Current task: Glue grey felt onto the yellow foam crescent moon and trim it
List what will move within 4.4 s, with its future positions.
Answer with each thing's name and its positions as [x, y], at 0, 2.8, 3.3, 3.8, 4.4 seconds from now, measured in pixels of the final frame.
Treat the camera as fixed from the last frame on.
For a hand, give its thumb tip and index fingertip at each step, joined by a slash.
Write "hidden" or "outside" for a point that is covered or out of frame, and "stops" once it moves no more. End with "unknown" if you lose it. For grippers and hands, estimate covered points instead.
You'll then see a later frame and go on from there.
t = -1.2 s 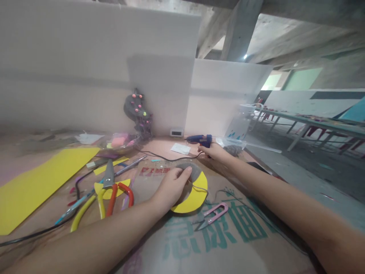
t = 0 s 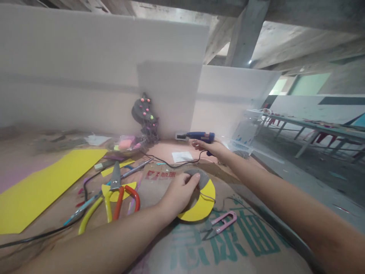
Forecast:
yellow and grey foam crescent moon: [205, 198] [194, 192] stops
blue hot glue gun: [200, 137] [227, 189] [227, 186] [228, 185] [229, 183]
left hand: [199, 174]/[197, 189] [194, 169]/[193, 171] [194, 168]/[192, 171] [193, 168]/[191, 170] [193, 167]/[192, 174]
right hand: [195, 142]/[194, 143] [219, 195]/[217, 192] [218, 191]/[219, 190] [219, 188]/[222, 189] [221, 187]/[226, 191]

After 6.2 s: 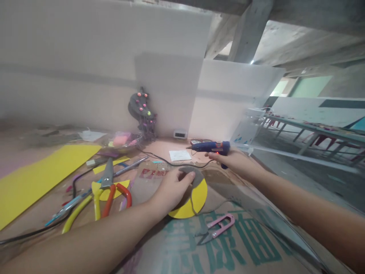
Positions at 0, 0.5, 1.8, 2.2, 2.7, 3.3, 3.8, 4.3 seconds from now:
yellow and grey foam crescent moon: [197, 195] [199, 195] [192, 184] [196, 188] [196, 190] [196, 191] [196, 192] [197, 197]
blue hot glue gun: [212, 147] hidden [194, 148] stops
grey yarn strand: [192, 204] [192, 204] [197, 179] [201, 177] [199, 190] [200, 185] [200, 183] [204, 185]
left hand: [195, 173]/[196, 177] [196, 174]/[198, 179] [186, 161]/[187, 169] [191, 166]/[193, 171] [191, 167]/[193, 169] [192, 169]/[195, 168] [193, 172]/[196, 175] [195, 174]/[197, 178]

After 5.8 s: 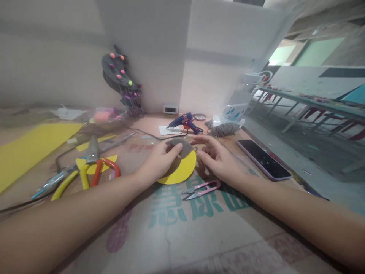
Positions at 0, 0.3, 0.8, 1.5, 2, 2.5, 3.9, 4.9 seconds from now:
grey yarn strand: [194, 148] [194, 150] [193, 153] [194, 153] [193, 156] [195, 153] hidden hidden
left hand: [183, 145]/[187, 146] [184, 146]/[187, 146] [185, 148]/[188, 149] [187, 149]/[188, 148] [188, 150]/[190, 150] [190, 152]/[183, 161] [190, 154]/[180, 165] [190, 155]/[184, 164]
right hand: [197, 151]/[194, 139] [195, 153]/[192, 147] [196, 150]/[196, 153] [196, 152]/[192, 152] [194, 153]/[194, 155] [198, 146]/[193, 149] [195, 152]/[195, 156] [196, 150]/[197, 157]

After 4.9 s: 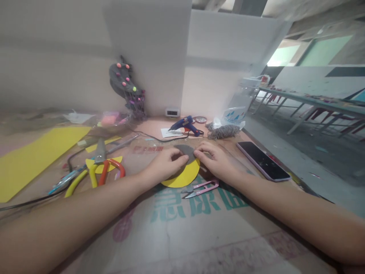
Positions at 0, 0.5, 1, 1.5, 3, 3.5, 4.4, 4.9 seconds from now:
yellow and grey foam crescent moon: [189, 168] [189, 166] [187, 164] [187, 165] [189, 163] [188, 165] [188, 161] [191, 146]
left hand: [189, 156]/[184, 164] [189, 155]/[182, 164] [187, 153]/[180, 162] [187, 154]/[181, 163] [185, 148]/[181, 159] [186, 149]/[182, 157] [185, 146]/[180, 155] [181, 142]/[180, 147]
right hand: [195, 151]/[196, 158] [199, 147]/[198, 155] [195, 155]/[193, 155] [196, 152]/[194, 157] [196, 151]/[198, 158] [194, 154]/[195, 158] [194, 153]/[196, 156] [201, 149]/[203, 151]

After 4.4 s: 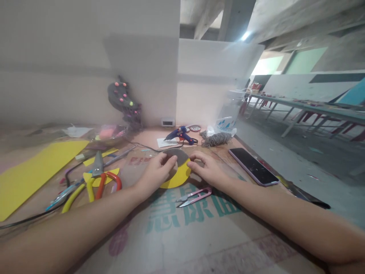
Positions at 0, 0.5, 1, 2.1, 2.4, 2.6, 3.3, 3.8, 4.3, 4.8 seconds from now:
yellow and grey foam crescent moon: [182, 170] [184, 155] [182, 153] [187, 159] [187, 159] [183, 154] [175, 151] stops
blue hot glue gun: [180, 133] [180, 133] [180, 133] [180, 130] [180, 129] [192, 123] [200, 160] [198, 161] [196, 162] [196, 163]
left hand: [178, 156]/[175, 164] [175, 152]/[174, 157] [175, 154]/[173, 162] [177, 156]/[180, 159] [177, 156]/[181, 158] [174, 153]/[176, 156] [170, 150]/[166, 160] stops
right hand: [187, 162]/[189, 164] [194, 158]/[196, 160] [187, 171]/[187, 162] unknown

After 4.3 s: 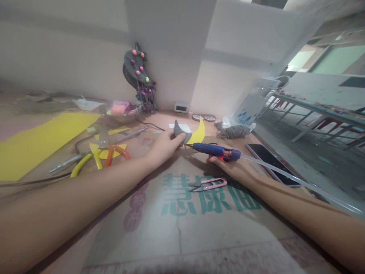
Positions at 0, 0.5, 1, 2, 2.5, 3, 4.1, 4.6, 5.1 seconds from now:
blue hot glue gun: [216, 151] [216, 152] [217, 151] [218, 149] [219, 147] [221, 146] hidden hidden [228, 138]
right hand: [207, 157]/[207, 153] [207, 158]/[207, 153] [208, 156]/[206, 151] [210, 153]/[210, 154] [210, 151]/[214, 156] [212, 149]/[213, 152] unknown

